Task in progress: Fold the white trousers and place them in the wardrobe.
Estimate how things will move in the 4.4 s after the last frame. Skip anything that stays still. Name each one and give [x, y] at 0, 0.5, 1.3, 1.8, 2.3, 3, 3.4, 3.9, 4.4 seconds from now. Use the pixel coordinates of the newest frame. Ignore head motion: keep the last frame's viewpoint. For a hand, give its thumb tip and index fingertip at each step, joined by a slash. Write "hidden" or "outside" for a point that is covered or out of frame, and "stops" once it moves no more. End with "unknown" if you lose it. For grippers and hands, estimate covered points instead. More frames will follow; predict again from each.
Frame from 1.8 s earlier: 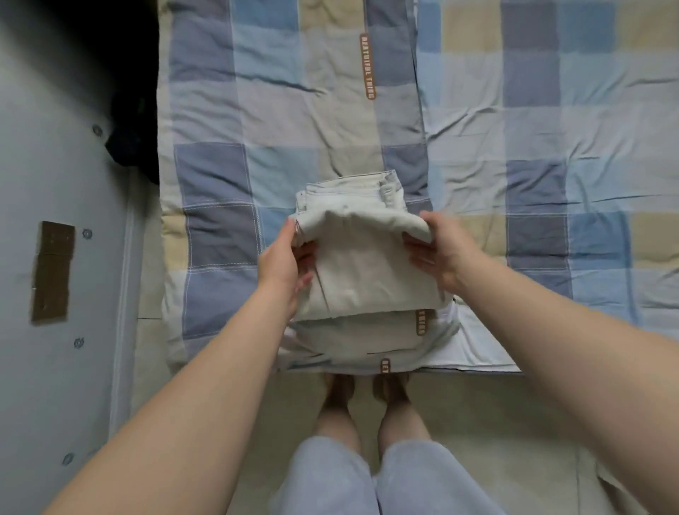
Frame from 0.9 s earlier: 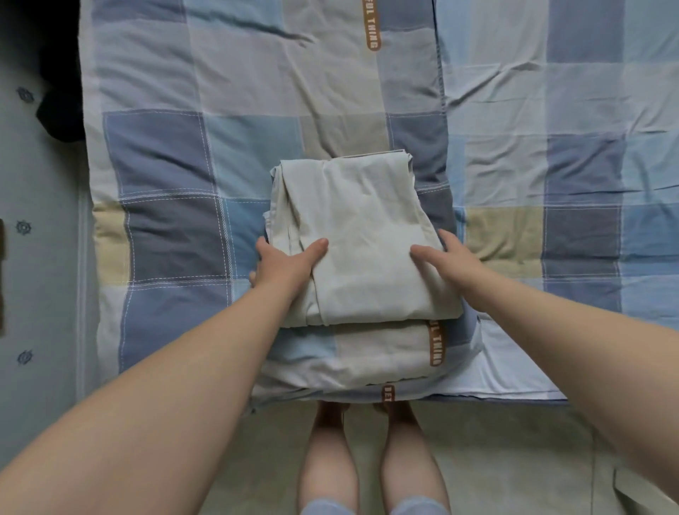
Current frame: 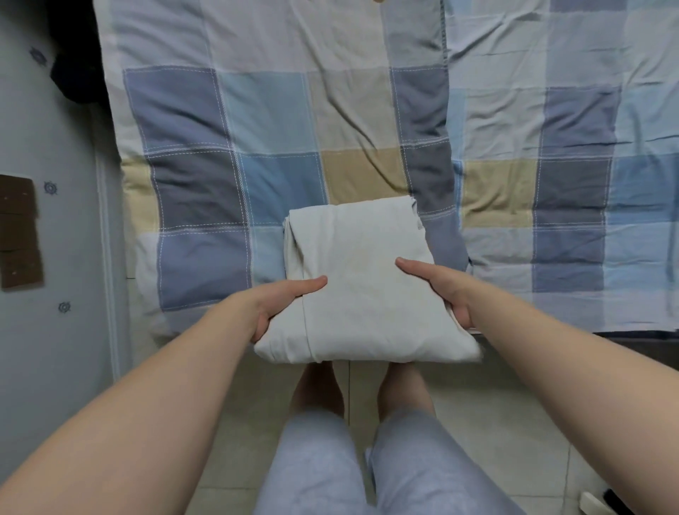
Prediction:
white trousers: [363, 285] [397, 337] hidden hidden hidden outside outside outside outside
left hand: [330, 286]/[328, 307] [329, 323]/[315, 292] unknown
right hand: [393, 269]/[388, 280] [459, 355]/[469, 320] unknown

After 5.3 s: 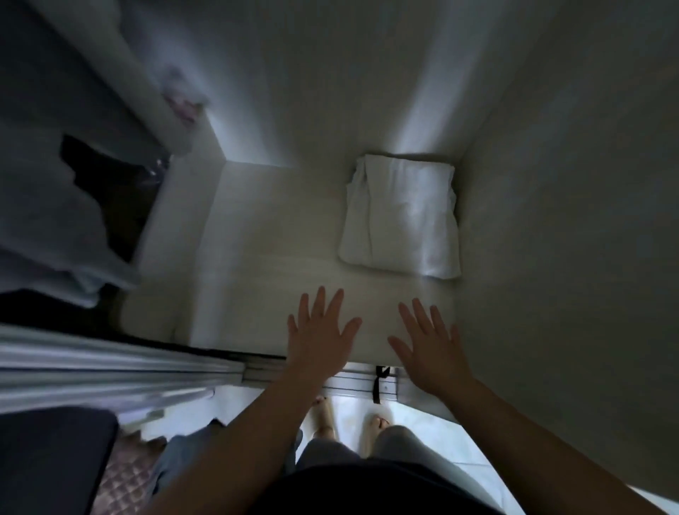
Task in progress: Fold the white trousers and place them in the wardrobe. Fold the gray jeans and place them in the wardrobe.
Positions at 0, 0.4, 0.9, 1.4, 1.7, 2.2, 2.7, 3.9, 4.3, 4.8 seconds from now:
gray jeans: [182, 457] [182, 457] [182, 457] outside [206, 508] outside outside hidden outside outside
left hand: [356, 317]/[338, 287] [350, 396]/[321, 352] outside outside outside outside outside unknown
right hand: [392, 335]/[403, 302] [387, 393]/[384, 339] outside outside outside outside unknown

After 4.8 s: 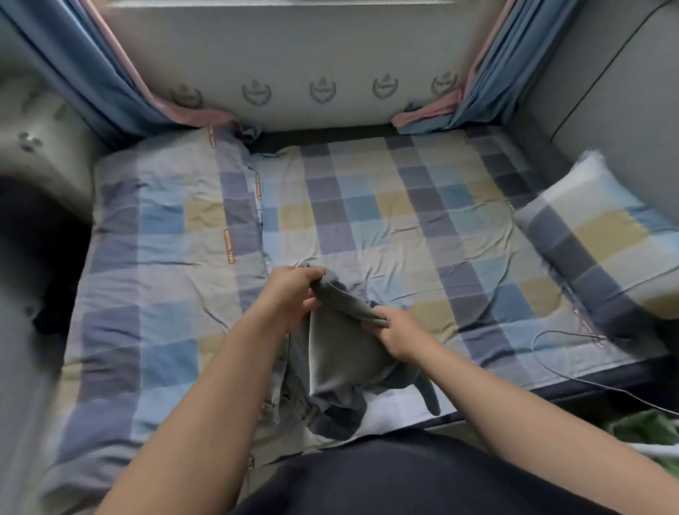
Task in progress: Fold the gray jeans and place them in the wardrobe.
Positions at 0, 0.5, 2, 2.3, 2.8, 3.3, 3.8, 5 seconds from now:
gray jeans: [339, 356] [424, 302] [365, 287] [355, 301] [345, 299] [357, 304] [382, 284] [393, 262]
left hand: [321, 275]/[325, 273] [383, 236]/[387, 240] [323, 220]/[342, 220] [317, 219]/[338, 228] [304, 215]/[323, 228] [264, 236]/[246, 228] [355, 256]/[358, 258] [373, 291]/[359, 277]
right hand: [362, 322]/[364, 327] [417, 277]/[425, 275] [381, 261]/[376, 219] [372, 289]/[366, 278] [355, 300]/[343, 279] [359, 250]/[369, 265] [363, 187]/[357, 191] [407, 187]/[392, 205]

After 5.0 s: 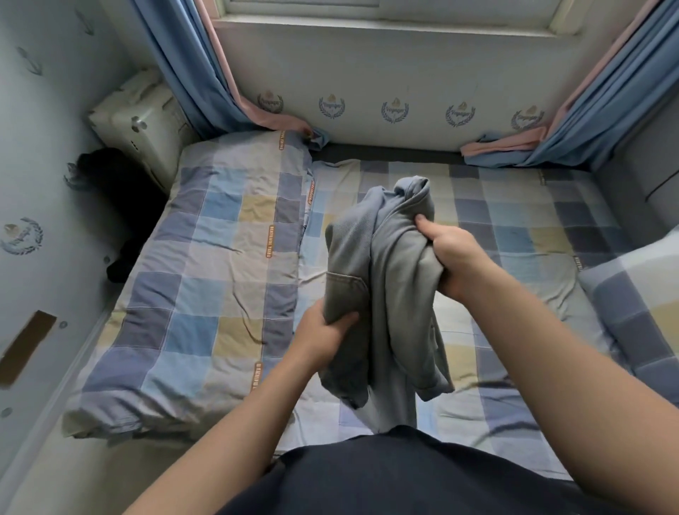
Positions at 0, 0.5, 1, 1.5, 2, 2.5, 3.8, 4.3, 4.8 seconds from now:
gray jeans: [384, 292] [342, 347] [383, 329] [365, 329] [370, 318] [389, 344] [369, 371] [368, 374] [366, 356]
left hand: [361, 316]/[352, 299] [336, 283]/[340, 283] [385, 311]/[362, 262] [368, 262]/[359, 268] [332, 283]/[315, 262] [330, 292]/[341, 281] [244, 368]/[241, 356] [245, 374]/[252, 363] [262, 327]/[262, 322]
right hand: [414, 220]/[396, 235] [360, 368]/[364, 306] [390, 249]/[395, 248] [390, 268]/[393, 253] [421, 285]/[409, 290] [403, 285]/[405, 281] [508, 347]/[501, 341] [496, 373]/[487, 365] [471, 346]/[457, 315]

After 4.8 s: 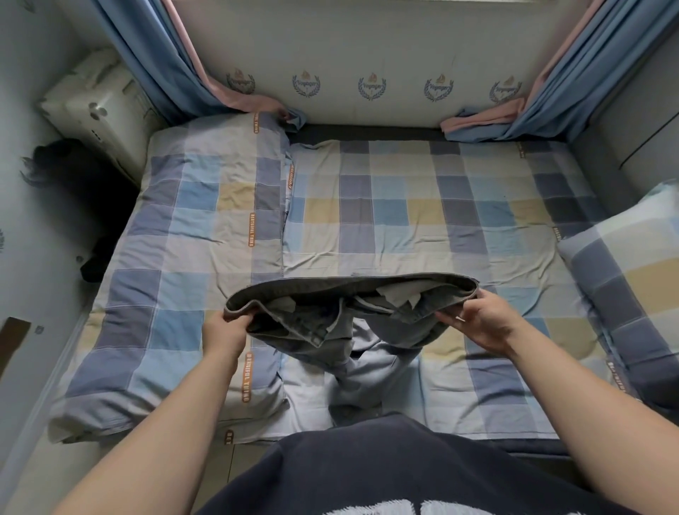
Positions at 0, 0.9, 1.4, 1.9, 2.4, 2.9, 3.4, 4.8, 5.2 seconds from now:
gray jeans: [355, 340] [351, 296] [361, 19] outside outside outside outside hidden outside
left hand: [248, 319]/[247, 314] [232, 182]/[234, 196] outside unknown
right hand: [458, 322]/[443, 293] [450, 181]/[451, 182] outside unknown

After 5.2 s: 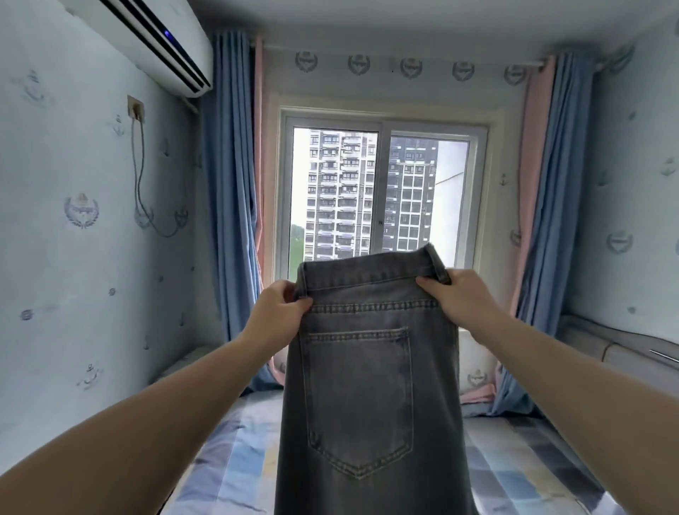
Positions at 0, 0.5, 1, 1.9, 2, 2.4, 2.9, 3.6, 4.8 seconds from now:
gray jeans: [373, 409] [318, 496] outside outside outside outside outside outside outside
left hand: [311, 298]/[307, 295] [273, 402]/[272, 398] [276, 440]/[276, 438] outside outside outside outside outside outside
right hand: [416, 278]/[420, 291] [339, 392]/[341, 398] [327, 431]/[330, 439] outside outside outside outside outside outside

